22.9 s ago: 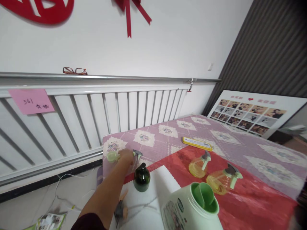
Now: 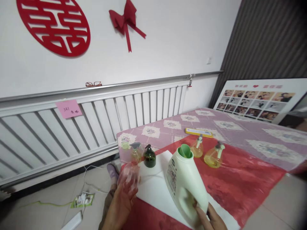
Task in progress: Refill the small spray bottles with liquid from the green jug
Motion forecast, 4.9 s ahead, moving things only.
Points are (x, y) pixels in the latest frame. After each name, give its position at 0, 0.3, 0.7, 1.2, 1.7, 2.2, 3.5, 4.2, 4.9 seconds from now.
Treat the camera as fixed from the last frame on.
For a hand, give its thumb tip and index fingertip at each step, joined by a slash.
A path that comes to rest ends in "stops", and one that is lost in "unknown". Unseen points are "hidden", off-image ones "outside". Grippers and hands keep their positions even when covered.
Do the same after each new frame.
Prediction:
pink translucent bottle: (130, 179) (116, 187) (115, 199) (116, 199) (123, 197) (129, 199) (138, 196) (141, 200) (140, 199)
large pale green jug: (186, 184) (178, 181) stops
gray and peach spray head: (135, 177) (135, 177) (135, 177) (135, 176) (146, 144) (158, 141) (150, 168) (153, 172) (153, 171)
left hand: (124, 181)/(127, 172) (112, 195)/(114, 184) (112, 207)/(113, 197) (113, 207)/(113, 197) (117, 202)/(119, 192) (121, 206)/(124, 192) (129, 202)/(132, 189) (133, 204)/(135, 192) (130, 216)/(134, 190)

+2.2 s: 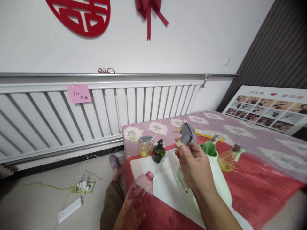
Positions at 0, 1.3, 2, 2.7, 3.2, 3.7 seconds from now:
pink translucent bottle: (140, 192) (152, 191) (155, 195) (157, 194) (164, 194) (157, 184)
gray and peach spray head: (186, 135) (168, 164) (171, 168) (170, 167) (177, 167) (159, 161)
left hand: (133, 198)/(134, 184) (143, 196)/(144, 183) (147, 198)/(148, 186) (147, 210)/(147, 184) (154, 208)/(154, 179) (161, 198)/(147, 173)
right hand: (181, 144)/(183, 139) (165, 172)/(163, 164) (167, 175)/(165, 167) (166, 190)/(168, 169) (163, 206)/(170, 178) (156, 189)/(164, 173)

